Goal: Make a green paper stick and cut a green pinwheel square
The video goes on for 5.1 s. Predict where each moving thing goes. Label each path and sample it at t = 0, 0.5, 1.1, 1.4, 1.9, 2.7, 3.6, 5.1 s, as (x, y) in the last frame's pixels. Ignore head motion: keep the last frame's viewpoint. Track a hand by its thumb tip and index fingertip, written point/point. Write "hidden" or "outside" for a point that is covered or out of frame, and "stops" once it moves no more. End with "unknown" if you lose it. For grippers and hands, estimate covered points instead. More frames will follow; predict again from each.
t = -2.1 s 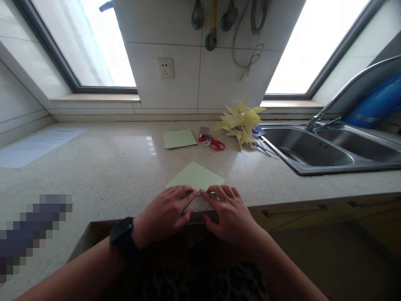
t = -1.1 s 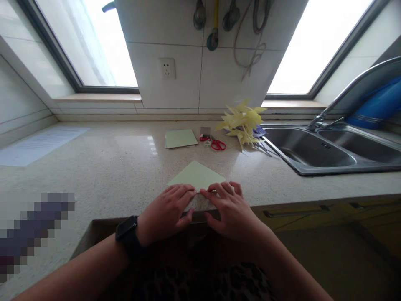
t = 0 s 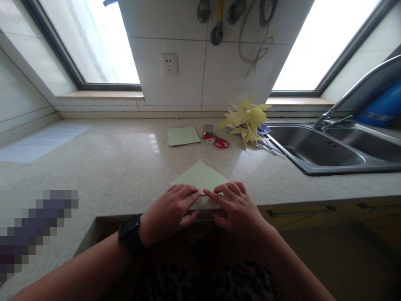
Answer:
right hand: (214, 211)/(205, 193) (212, 212)/(205, 191) (213, 209)/(205, 192) (213, 207)/(206, 192) (212, 208)/(207, 189) (213, 208)/(206, 191) (213, 207)/(206, 188) (214, 203)/(207, 190)

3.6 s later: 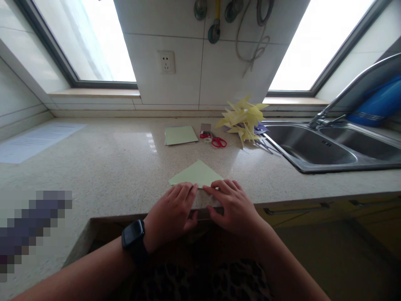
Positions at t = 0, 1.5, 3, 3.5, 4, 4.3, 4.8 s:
light green paper sheet: (199, 175) (199, 175) (200, 178) (200, 184) (202, 192) stops
left hand: (194, 210)/(200, 187) (193, 212)/(199, 188) (193, 212)/(201, 189) (196, 210)/(202, 198) (196, 210)/(198, 208) stops
right hand: (210, 206)/(203, 187) (211, 202)/(204, 189) (212, 207)/(206, 190) (210, 210)/(207, 198) (212, 209)/(209, 209) stops

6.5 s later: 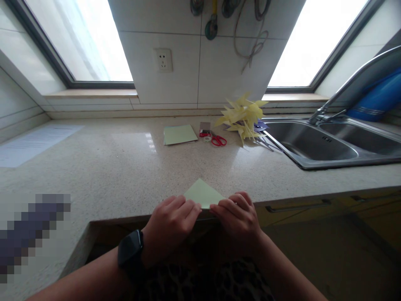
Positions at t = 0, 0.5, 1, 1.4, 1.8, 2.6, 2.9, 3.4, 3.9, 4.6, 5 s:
left hand: (195, 211)/(198, 212) (194, 209)/(196, 210) (193, 210)/(197, 212) (194, 211)/(197, 212) (192, 212)/(199, 208) (191, 211)/(196, 213) (192, 210)/(195, 213) (190, 212)/(197, 208) (191, 219)/(199, 203) (195, 218)/(197, 197) (190, 217)/(197, 200)
right hand: (214, 210)/(212, 209) (213, 208)/(212, 206) (215, 209)/(214, 209) (213, 208)/(213, 207) (214, 209)/(213, 207) (214, 208)/(213, 206) (213, 208)/(213, 208) (214, 208)/(211, 205) (214, 208)/(210, 197) (213, 215)/(211, 192) (208, 209)/(205, 203)

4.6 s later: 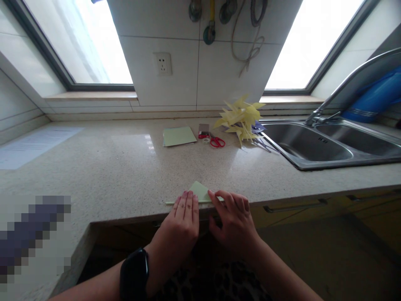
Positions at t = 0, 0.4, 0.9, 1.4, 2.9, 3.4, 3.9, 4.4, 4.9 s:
light green paper sheet: (200, 194) (200, 194) (200, 199) (200, 201) (206, 202) (208, 206) (207, 209) stops
left hand: (194, 218)/(197, 198) (189, 217)/(196, 200) (191, 211)/(197, 209) (190, 211)/(192, 218) (206, 209)/(206, 216) (208, 215)/(211, 216) (212, 222)/(216, 231) (213, 226)/(210, 223) (214, 223)/(215, 220)
right hand: (212, 215)/(210, 193) (207, 209)/(204, 203) (208, 209)/(204, 209) (208, 210)/(205, 207) (202, 202)/(203, 206) (202, 203)/(203, 209) (200, 207)/(205, 208) (200, 206)/(208, 212) (203, 204)/(203, 206)

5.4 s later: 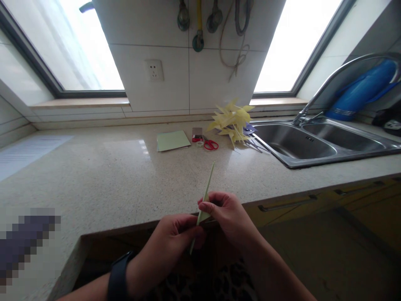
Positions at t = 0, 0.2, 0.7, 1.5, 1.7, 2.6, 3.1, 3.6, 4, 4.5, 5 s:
light green paper sheet: (202, 210) (203, 209) (206, 203) (202, 202) (201, 202) (196, 202) (187, 186) (188, 159) (185, 160) (180, 155) (180, 157)
small clear tape roll: (200, 144) (200, 144) (200, 144) (200, 144) (200, 144) (200, 144) (200, 144) (200, 144) (202, 146) (187, 150) (186, 152)
left hand: (206, 230)/(204, 242) (209, 229)/(211, 237) (207, 225)/(204, 224) (206, 223)/(207, 225) (205, 225)/(205, 233) (196, 207)/(199, 207) (190, 188)/(192, 193) (190, 160)/(191, 165) (187, 160)/(186, 164) (183, 157)/(184, 160) (182, 157)/(182, 159)
right hand: (197, 204)/(201, 210) (200, 205)/(199, 206) (202, 197)/(205, 204) (200, 198)/(198, 199) (199, 200)/(197, 201) (192, 202)/(194, 207) (185, 182)/(187, 185) (201, 144)/(200, 146) (203, 149)/(200, 149) (192, 152)/(191, 155) (191, 153)/(186, 148)

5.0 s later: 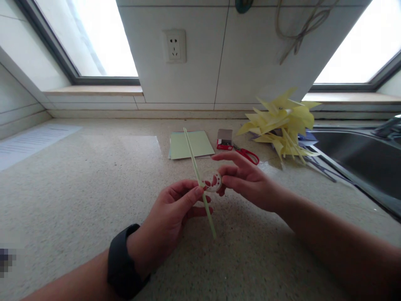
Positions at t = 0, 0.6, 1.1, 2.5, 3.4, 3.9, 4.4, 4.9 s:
light green paper sheet: (200, 185) (204, 190) (205, 190) (203, 189) (204, 187) (209, 187) stops
small clear tape roll: (213, 181) (213, 188) (218, 198) (215, 195) (228, 182) (216, 181) hidden hidden
left hand: (205, 188)/(204, 189) (206, 192)/(205, 192) (210, 198)/(213, 198) (207, 192)/(210, 189) (208, 192)/(205, 193) (214, 195)/(213, 201) (220, 207)/(217, 200) (218, 206)/(216, 206)
right hand: (221, 180)/(212, 168) (223, 197)/(214, 197) (224, 203)/(224, 207) (218, 197)/(216, 202) (216, 189)/(221, 184) (207, 196)/(214, 198) (209, 192)/(211, 192) (209, 195)/(214, 194)

